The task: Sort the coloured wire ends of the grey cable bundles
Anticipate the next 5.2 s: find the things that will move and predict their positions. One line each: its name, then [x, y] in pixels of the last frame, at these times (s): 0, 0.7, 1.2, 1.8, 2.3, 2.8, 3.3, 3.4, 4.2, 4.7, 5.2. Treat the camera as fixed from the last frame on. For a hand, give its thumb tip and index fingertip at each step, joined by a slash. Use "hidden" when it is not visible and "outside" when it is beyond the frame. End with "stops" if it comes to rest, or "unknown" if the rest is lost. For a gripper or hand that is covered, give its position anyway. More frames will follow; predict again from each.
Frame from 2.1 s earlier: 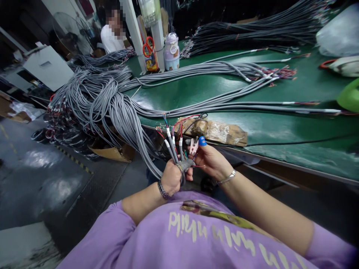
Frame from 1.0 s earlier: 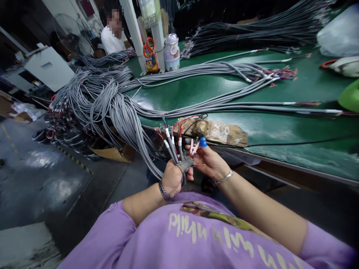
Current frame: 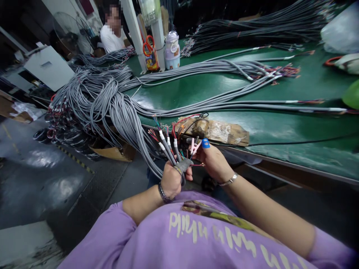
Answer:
bundle of grey cables with coloured wire ends: [172, 155] [172, 158] [182, 162] [170, 158] [178, 164] [172, 158] [172, 160] [169, 160] [173, 160] [171, 160] [169, 159]
left hand: [190, 158]/[188, 164] [190, 162]/[187, 167] [198, 171]/[193, 178] [186, 159]/[185, 165] [193, 170]/[190, 177] [187, 161]/[186, 169] [188, 165]/[187, 172] [185, 164]/[185, 170] [189, 165]/[188, 174] [187, 164]/[186, 172] [184, 161]/[184, 169]
right hand: [203, 138]/[192, 147] [201, 143]/[192, 154] [189, 163]/[190, 168] [193, 181]/[188, 162] [199, 152]/[203, 155] [190, 166]/[192, 166] [186, 164]/[193, 168] [188, 164]/[193, 168] [192, 162]/[192, 165] [186, 162]/[191, 167] [186, 161]/[191, 165]

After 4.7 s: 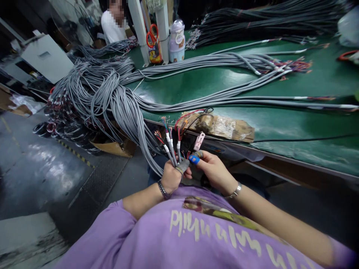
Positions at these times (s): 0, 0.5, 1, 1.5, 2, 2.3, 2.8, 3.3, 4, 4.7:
bundle of grey cables with coloured wire ends: [173, 155] [171, 154] [170, 153] [176, 149] [178, 149] [177, 152] [177, 149] [179, 148] [174, 151] [178, 149]
left hand: [190, 159]/[188, 167] [187, 157]/[186, 164] [190, 159]/[189, 166] [197, 154]/[195, 162] [198, 155]/[196, 161] [195, 160]/[196, 166] [197, 153]/[194, 160] [198, 154]/[197, 160] [193, 156]/[194, 164] [196, 154]/[196, 160]
right hand: [189, 157]/[194, 162] [189, 156]/[194, 160] [209, 139]/[197, 149] [207, 133]/[196, 145] [207, 131]/[195, 139] [202, 134]/[195, 140] [202, 131]/[197, 142] [204, 131]/[192, 142] [202, 134]/[197, 139] [207, 129]/[196, 139]

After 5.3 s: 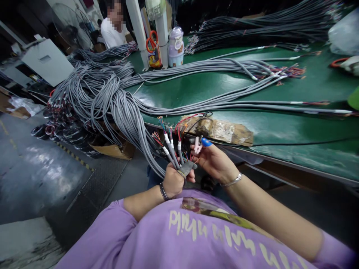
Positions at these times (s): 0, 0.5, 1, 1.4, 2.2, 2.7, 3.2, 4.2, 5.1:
bundle of grey cables with coloured wire ends: [174, 157] [175, 154] [176, 154] [177, 153] [172, 158] [182, 160] [178, 151] [178, 152] [175, 159]
left hand: [193, 161]/[193, 169] [194, 157]/[194, 164] [195, 159]/[195, 165] [196, 157]/[195, 165] [189, 162]/[190, 169] [198, 170]/[195, 174] [198, 157]/[197, 163] [197, 159]/[195, 165] [191, 166]/[191, 170]
right hand: [202, 138]/[196, 143] [207, 139]/[197, 145] [206, 135]/[196, 143] [207, 135]/[196, 144] [208, 144]/[194, 153] [191, 164]/[192, 166] [204, 139]/[197, 148] [205, 135]/[194, 144] [200, 166]/[203, 165]

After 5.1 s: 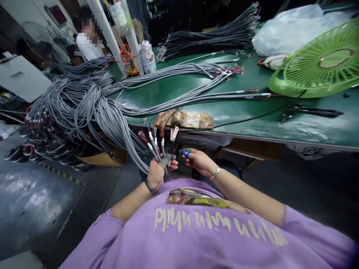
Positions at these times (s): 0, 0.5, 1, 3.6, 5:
bundle of grey cables with coloured wire ends: [158, 151] [149, 158] [145, 159] [185, 153] [159, 154]
left hand: [171, 154]/[173, 159] [166, 160]/[168, 162] [159, 161]/[166, 164] unknown
right hand: [182, 155]/[184, 153] [180, 162]/[181, 160] [181, 160]/[184, 160] [171, 156]/[168, 159] [164, 164]/[163, 165]

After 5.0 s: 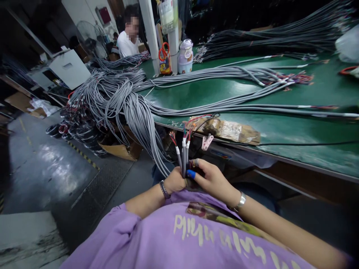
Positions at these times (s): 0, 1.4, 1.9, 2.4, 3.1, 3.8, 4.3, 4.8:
bundle of grey cables with coloured wire ends: [184, 158] [195, 172] [170, 163] [179, 165] [192, 166] [184, 166] stops
left hand: [202, 188]/[199, 176] [200, 201]/[196, 195] [188, 186]/[185, 189] unknown
right hand: [189, 171]/[188, 171] [190, 182]/[195, 181] [198, 175]/[193, 169] [202, 166]/[203, 173] [218, 154]/[198, 160] [198, 163]/[201, 166] stops

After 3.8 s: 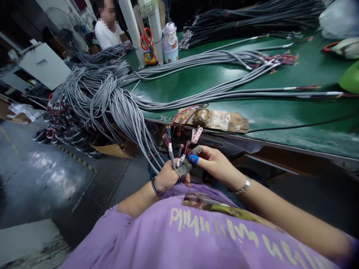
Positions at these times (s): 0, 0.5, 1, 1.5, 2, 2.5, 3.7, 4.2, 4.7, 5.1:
bundle of grey cables with coloured wire ends: [175, 161] [173, 159] [174, 159] [167, 155] [173, 157] [169, 156] [174, 157] [172, 157] stops
left hand: [193, 165]/[189, 177] [191, 162]/[186, 163] [192, 162]/[188, 164] [183, 155]/[181, 159] [190, 160]/[184, 163] [186, 158]/[183, 162] [190, 162]/[186, 169] [188, 160]/[183, 166] [186, 157]/[181, 163] [186, 156]/[182, 162]
right hand: [188, 157]/[192, 159] [188, 160]/[192, 157] [188, 158]/[191, 160] [188, 157]/[191, 160] [184, 155]/[188, 158] [185, 155]/[191, 159] [185, 159]/[187, 159] [183, 159]/[188, 160] [196, 145]/[200, 150] [187, 155]/[193, 158]

